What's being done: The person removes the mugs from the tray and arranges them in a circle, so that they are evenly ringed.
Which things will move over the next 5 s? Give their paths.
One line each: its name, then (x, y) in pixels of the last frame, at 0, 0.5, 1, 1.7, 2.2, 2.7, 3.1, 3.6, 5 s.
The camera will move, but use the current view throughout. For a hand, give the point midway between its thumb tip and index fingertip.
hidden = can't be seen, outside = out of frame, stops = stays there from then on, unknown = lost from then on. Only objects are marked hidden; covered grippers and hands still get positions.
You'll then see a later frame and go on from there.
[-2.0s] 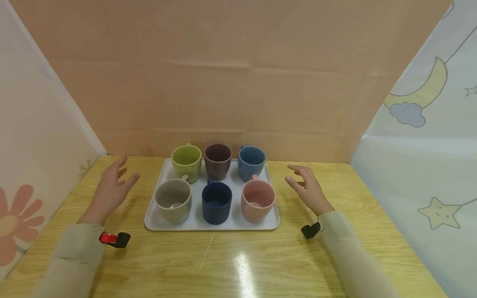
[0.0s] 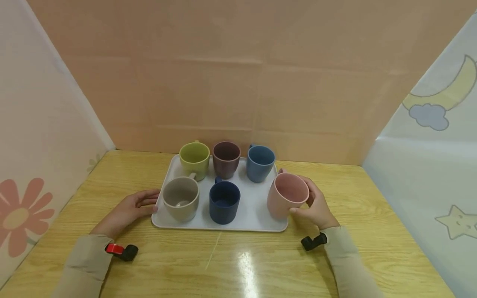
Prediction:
pink mug: (288, 195) (306, 181) (315, 168) (316, 165) (318, 166) stops
right hand: (296, 195) (316, 178) (326, 165) (328, 162) (330, 164) (344, 157) (326, 160) (282, 164) (268, 163)

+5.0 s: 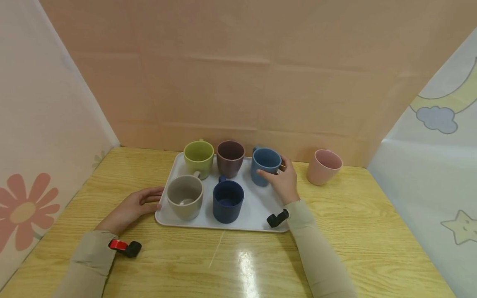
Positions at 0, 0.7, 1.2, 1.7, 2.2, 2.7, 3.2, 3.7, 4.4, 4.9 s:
light blue mug: (265, 166) (290, 173) (303, 177) stops
right hand: (272, 163) (299, 171) (311, 176) (313, 178) (311, 179) (316, 173) (289, 180) (243, 196) (231, 200) (236, 201)

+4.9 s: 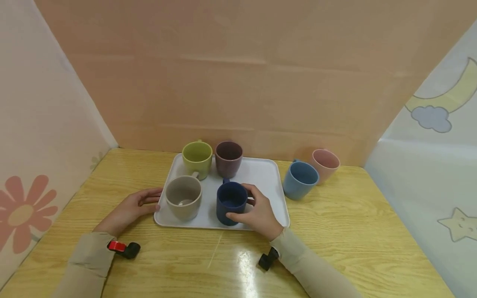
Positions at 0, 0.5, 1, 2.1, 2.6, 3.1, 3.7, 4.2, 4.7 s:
navy blue mug: (232, 204) (258, 197) (297, 183) (360, 175) (350, 184) (348, 187) stops
right hand: (234, 201) (265, 195) (307, 179) (375, 171) (362, 179) (361, 182) (358, 184) (362, 183) (366, 184)

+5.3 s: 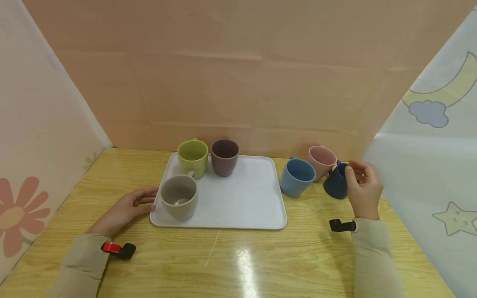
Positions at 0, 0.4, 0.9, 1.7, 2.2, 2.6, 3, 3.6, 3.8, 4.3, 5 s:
beige mug: (180, 196) (180, 196) (180, 196) (180, 196) (179, 197) (181, 197) (200, 202) (246, 200) (261, 204) (292, 211) (308, 214)
right hand: (356, 164) (317, 170) (254, 187) (192, 198) (183, 196) (185, 197) (204, 198) (253, 199) (270, 202) (303, 209) (320, 213)

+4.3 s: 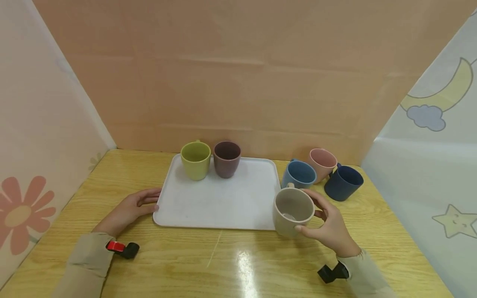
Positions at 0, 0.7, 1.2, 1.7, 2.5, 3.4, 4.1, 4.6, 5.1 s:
beige mug: (293, 212) (308, 215) (308, 215) (310, 213) (306, 203) (305, 198) stops
right hand: (304, 210) (321, 214) (323, 214) (323, 213) (318, 201) (332, 182) (257, 169) (233, 156) (231, 155)

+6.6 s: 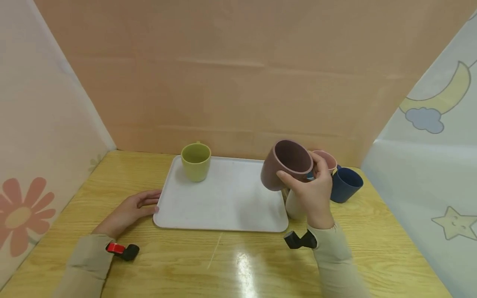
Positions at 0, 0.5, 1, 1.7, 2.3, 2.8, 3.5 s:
dark purple mug: (286, 165) (347, 171) (384, 194) (367, 208) (358, 204) (354, 202) (363, 200)
right hand: (296, 162) (359, 170) (398, 194) (385, 207) (372, 204) (370, 200) (324, 181)

